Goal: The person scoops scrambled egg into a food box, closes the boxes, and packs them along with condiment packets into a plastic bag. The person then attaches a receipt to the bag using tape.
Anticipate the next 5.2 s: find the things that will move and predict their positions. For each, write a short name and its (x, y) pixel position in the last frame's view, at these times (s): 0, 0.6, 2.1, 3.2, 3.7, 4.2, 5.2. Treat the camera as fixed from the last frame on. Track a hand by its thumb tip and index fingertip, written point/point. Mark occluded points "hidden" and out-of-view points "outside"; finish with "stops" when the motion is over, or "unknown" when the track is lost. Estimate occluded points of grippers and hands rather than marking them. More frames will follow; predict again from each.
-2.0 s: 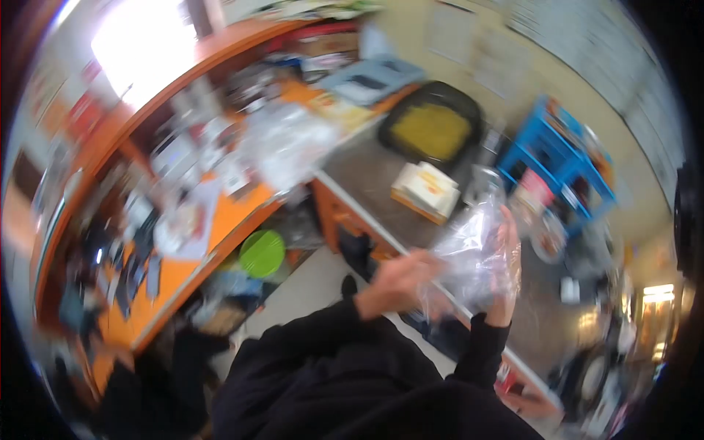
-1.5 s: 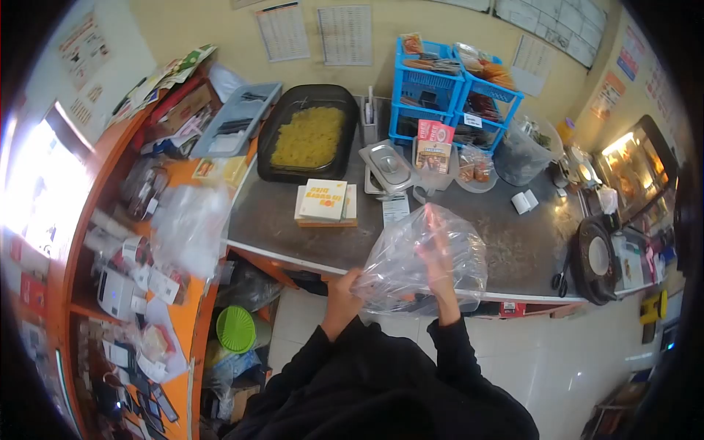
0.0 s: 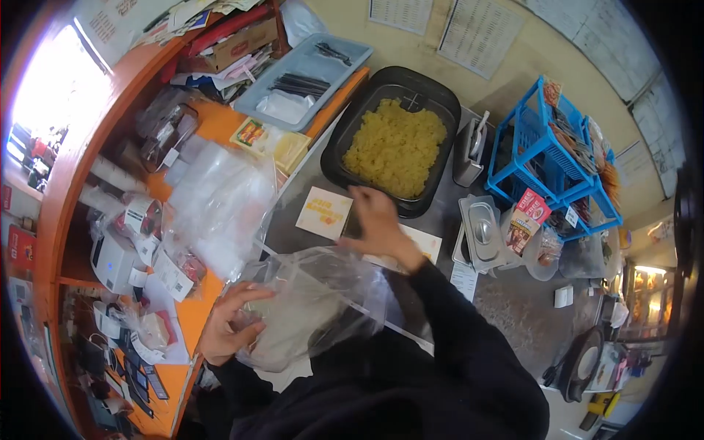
clear plastic bag: (308, 306) (368, 275) (430, 303) (431, 310) (431, 308) (432, 307) (407, 298)
large white and orange food box: (409, 249) (414, 180) (411, 288) (416, 292) (416, 293) (417, 293) (396, 294)
red promotional flyer: (526, 220) (526, 220) (526, 220) (526, 224) (525, 224) (526, 224) (387, 282)
left hand: (263, 332)/(267, 296) (344, 323)/(365, 282) (356, 278)/(381, 249) (377, 288)/(400, 263) (376, 292)/(398, 267) (379, 293)/(401, 268) (355, 285)/(374, 253)
right hand: (343, 247)/(357, 183) (422, 228)/(442, 152) (522, 277)/(515, 256) (538, 224)/(538, 215) (535, 221)/(539, 215) (538, 222)/(539, 220) (422, 288)/(428, 277)

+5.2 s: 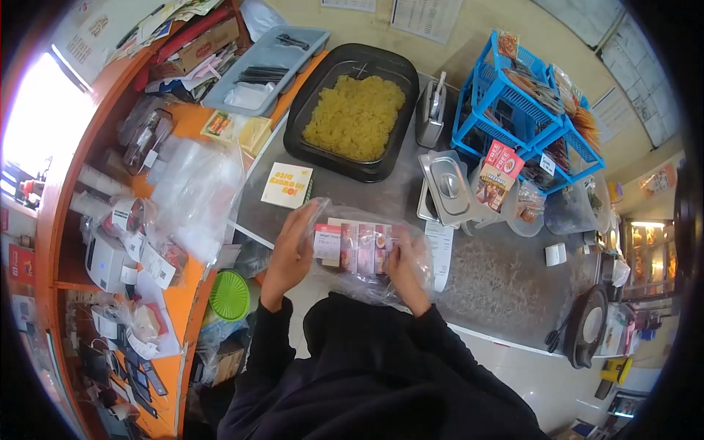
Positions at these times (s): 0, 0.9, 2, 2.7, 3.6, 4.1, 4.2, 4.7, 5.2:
clear plastic bag: (368, 255) (327, 270) (327, 233) (265, 188) (276, 164) (345, 201) (334, 202) (307, 225) (316, 246)
small square white food box: (287, 185) (282, 180) (348, 252) hidden hidden (321, 210) (314, 208) (302, 244) (302, 273)
red promotional flyer: (354, 246) (319, 252) (315, 245) hidden hidden (354, 224) hidden hidden hidden
wrapped plastic utensil: hidden hidden hidden hidden (275, 129) (323, 217) hidden hidden hidden
left hand: (306, 241)/(318, 204) (308, 283)/(323, 266) (253, 178)/(258, 141) (262, 203)/(268, 205) (242, 140)/(260, 132) (281, 174)/(283, 154) (277, 172)/(279, 165) (278, 237)/(289, 207) (301, 292)/(315, 239)
right hand: (390, 249)/(395, 237) (287, 205)/(269, 162) (400, 251)/(388, 206) (256, 102)/(255, 87) (276, 153)/(261, 145) (352, 192)/(363, 185) (359, 206)/(354, 181) (301, 225)/(308, 195) (319, 243)/(331, 229)

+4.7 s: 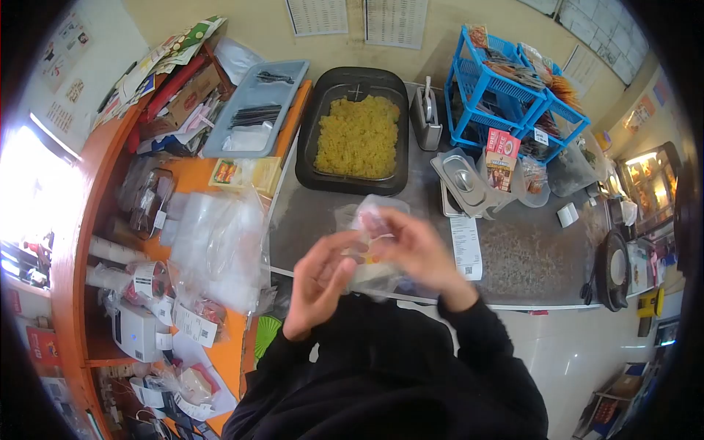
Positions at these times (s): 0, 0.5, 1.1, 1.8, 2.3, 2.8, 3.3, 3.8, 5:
clear plastic bag: (376, 244) (387, 261) (400, 298) (421, 308) (357, 233) (316, 241) (337, 257) (336, 244) (337, 250)
small square white food box: (372, 264) (377, 290) (399, 296) (415, 301) (345, 225) (342, 234) (338, 242) (334, 250) (330, 243)
red promotional flyer: hidden hidden hidden (387, 294) (373, 226) (328, 221) (310, 257) (364, 231) (364, 237)
left hand: (353, 263)/(355, 233) (386, 306)/(388, 255) (402, 303)/(415, 278) (456, 332)/(465, 319) (333, 232)/(329, 194) (334, 245)/(334, 217) (335, 247)/(334, 231) (341, 241)/(334, 241) (335, 251)/(334, 242)
right hand: (372, 246)/(366, 217) (388, 258)/(397, 243) (413, 274)/(406, 284) (331, 281)/(337, 279) (378, 234)/(367, 203) (271, 257)/(262, 256) (271, 159)/(272, 157) (341, 255)/(342, 249) (346, 259)/(347, 241)

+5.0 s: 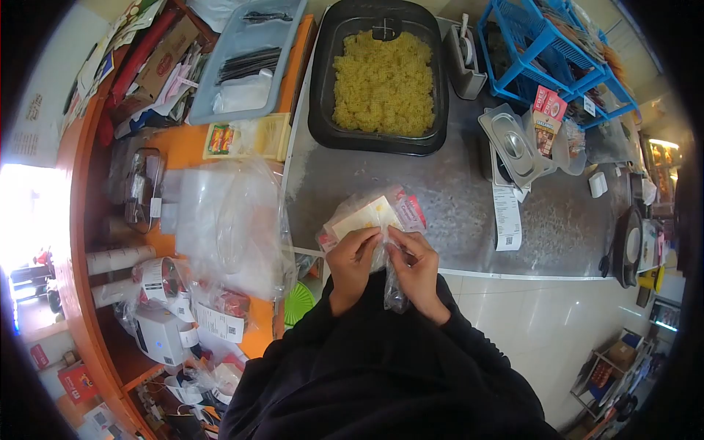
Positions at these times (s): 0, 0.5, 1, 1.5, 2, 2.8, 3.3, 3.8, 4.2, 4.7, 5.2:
long printed receipt: (507, 218) (507, 218) (507, 218) (507, 218) (513, 223) (463, 214) (461, 213) (463, 211) (462, 221) stops
left hand: (378, 240)/(376, 230) (376, 239)/(378, 228) (373, 224)/(374, 224) (370, 218)/(367, 213) (509, 231)/(513, 208) (473, 234)/(462, 206) (471, 233)/(460, 206) (470, 233)/(461, 202) (470, 230)/(453, 197) (464, 232)/(448, 199) (470, 241)/(454, 198)
right hand: (390, 248)/(391, 227) (392, 246)/(391, 225) (395, 248)/(387, 229) (408, 248)/(407, 235) (563, 205)/(563, 199) (466, 55)/(475, 37) (560, 99)/(548, 103) (538, 148)/(536, 145) (532, 139)/(527, 130) (538, 136)/(539, 129) (529, 201)/(524, 197)

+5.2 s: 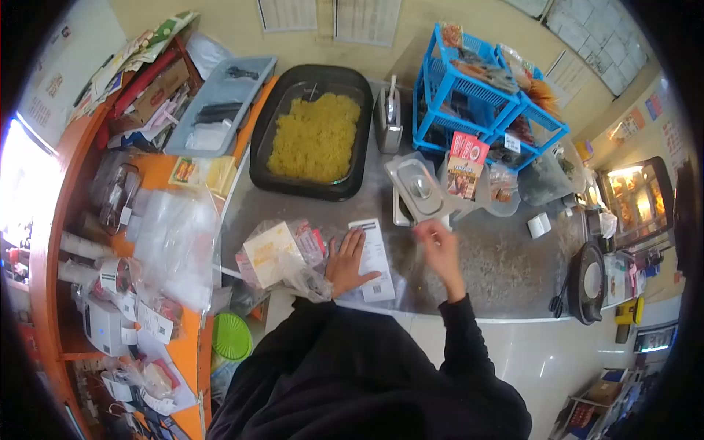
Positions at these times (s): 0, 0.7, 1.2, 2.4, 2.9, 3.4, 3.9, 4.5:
clear plastic bag: (282, 258) (282, 258) (282, 258) (282, 258) (282, 258) (282, 258) (293, 258) (331, 256)
small square white food box: (273, 253) (273, 253) (273, 253) (273, 253) (273, 253) (273, 253) (291, 270) (335, 260)
red promotional flyer: (309, 244) (309, 244) (309, 244) (309, 244) (313, 245) (317, 247) (322, 249) (328, 232)
long printed receipt: (372, 260) (368, 259) (367, 259) (349, 214) (285, 189) (251, 248) (273, 253) (317, 276)
left hand: (377, 277)/(361, 236) (367, 294)/(362, 237) (368, 294)/(363, 237) (360, 254)/(327, 196) (292, 193)/(246, 137) (236, 247)/(236, 218) (255, 270)/(249, 254) (333, 309)/(327, 284)
right hand: (421, 230)/(418, 227) (380, 260)/(376, 249) (383, 266)/(379, 258) (399, 143)/(407, 142) (293, 145)/(279, 129) (298, 227)/(303, 221) (412, 202)/(417, 199) (392, 115)/(399, 114)

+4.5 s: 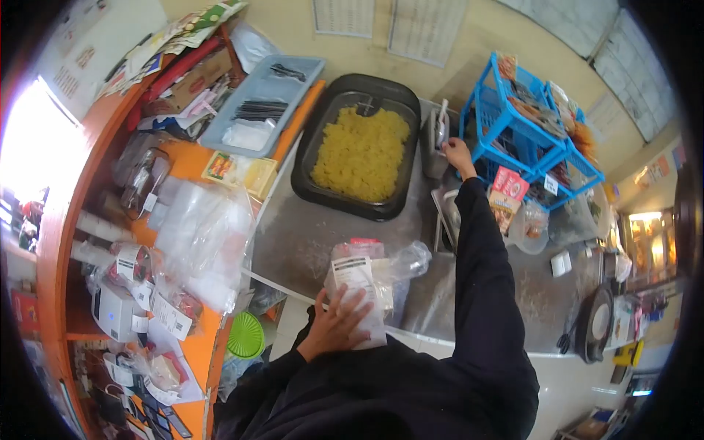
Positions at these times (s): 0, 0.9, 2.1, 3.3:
clear plastic bag: (374, 280) (377, 253) (383, 261) (383, 261)
small square white food box: (376, 284) (382, 260) (387, 269) (387, 269)
red promotional flyer: (363, 249) (371, 224) stops
long printed receipt: (357, 299) (363, 259) (365, 268) (365, 268)
small white paper slip: (473, 263) (473, 263) (478, 270) (341, 326)
left hand: (367, 330)/(366, 307) (376, 305)/(387, 282) (400, 330)/(407, 313) (336, 309)/(333, 293)
right hand: (441, 141)/(447, 140) (454, 151)/(452, 154) (472, 273)/(477, 276) (401, 345)/(407, 338)

